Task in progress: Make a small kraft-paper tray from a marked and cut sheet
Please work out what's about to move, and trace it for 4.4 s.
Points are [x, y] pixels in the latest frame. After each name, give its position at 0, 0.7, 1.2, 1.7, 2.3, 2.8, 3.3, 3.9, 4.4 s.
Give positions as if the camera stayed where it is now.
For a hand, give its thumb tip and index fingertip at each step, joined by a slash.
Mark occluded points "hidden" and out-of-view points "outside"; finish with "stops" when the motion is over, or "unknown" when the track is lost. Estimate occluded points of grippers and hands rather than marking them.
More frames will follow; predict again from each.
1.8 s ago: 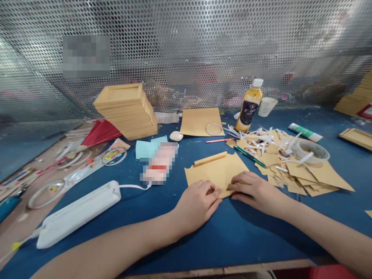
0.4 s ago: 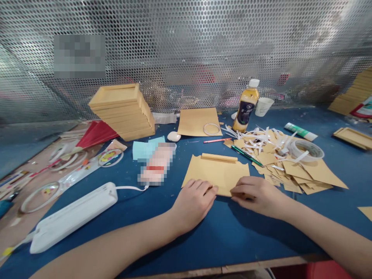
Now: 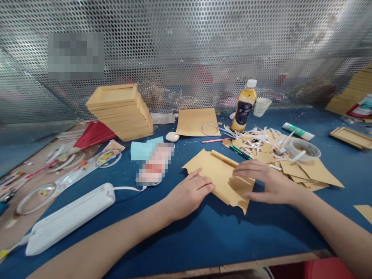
cut kraft-paper sheet with folded edges: [220, 178] [216, 180] [213, 173] stops
clear plastic set square: hidden hidden hidden hidden hidden hidden [286, 190] [278, 191] [226, 225]
left hand: [207, 188]/[215, 189] [194, 179]/[203, 184] [217, 199]/[205, 201] [210, 190]/[218, 182] [210, 191]/[221, 190] [210, 194]/[220, 190] [210, 193]/[221, 191] stops
right hand: [244, 197]/[232, 178] [240, 194]/[232, 195] [234, 187]/[235, 187] [232, 179]/[236, 180] [230, 181]/[236, 181] [231, 182]/[235, 179] [269, 169]/[271, 171] [267, 184]/[272, 178] [211, 206]/[217, 205]

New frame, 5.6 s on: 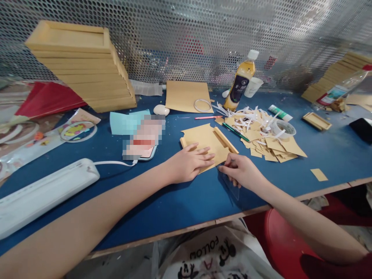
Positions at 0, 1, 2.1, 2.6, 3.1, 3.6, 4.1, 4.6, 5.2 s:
clear plastic set square: [231, 186] [249, 176] hidden hidden hidden hidden hidden hidden hidden
left hand: [201, 166]/[216, 164] [204, 166]/[216, 164] [207, 171]/[213, 169] [211, 166]/[204, 168] [209, 161]/[200, 166] [209, 162]/[199, 165] [209, 164]/[200, 165] [209, 164]/[199, 166] [208, 164]/[203, 162]
right hand: [219, 167]/[228, 169] [236, 158]/[246, 159] [227, 164]/[225, 165] [223, 164]/[225, 165] [220, 157]/[226, 159] [221, 157]/[225, 159] [223, 159]/[229, 159] stops

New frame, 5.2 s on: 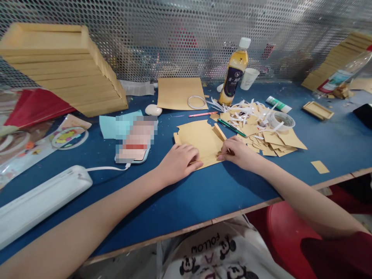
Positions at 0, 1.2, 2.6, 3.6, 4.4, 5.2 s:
clear plastic set square: hidden [224, 192] [209, 193] [221, 188] [238, 180] [253, 150]
left hand: [203, 163]/[198, 161] [201, 164]/[207, 163] [198, 164]/[196, 167] [198, 163]/[209, 161] [199, 163]/[210, 161] [201, 162]/[197, 160]
right hand: [218, 158]/[225, 157] [210, 176]/[213, 174] [195, 174]/[201, 174] [210, 168]/[216, 170] [228, 161]/[234, 163] [244, 146]/[241, 145]

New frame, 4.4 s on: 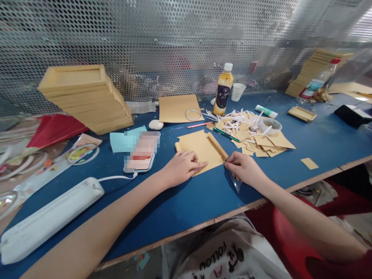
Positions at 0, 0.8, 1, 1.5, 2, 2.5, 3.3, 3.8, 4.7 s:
clear plastic set square: [235, 180] [246, 153] hidden hidden hidden hidden hidden hidden hidden
left hand: [199, 168]/[209, 166] [200, 166]/[197, 165] [202, 168]/[198, 164] [204, 170]/[200, 171] [206, 174]/[200, 178] [203, 169]/[197, 173] [203, 171]/[196, 173] [204, 172]/[196, 173] [202, 171]/[211, 170]
right hand: [225, 164]/[230, 165] [238, 150]/[235, 149] [219, 158]/[215, 155] [219, 164]/[219, 168] [219, 167]/[219, 171] [216, 162]/[218, 165] [217, 164]/[220, 165] [217, 165]/[220, 166] [222, 165]/[222, 165]

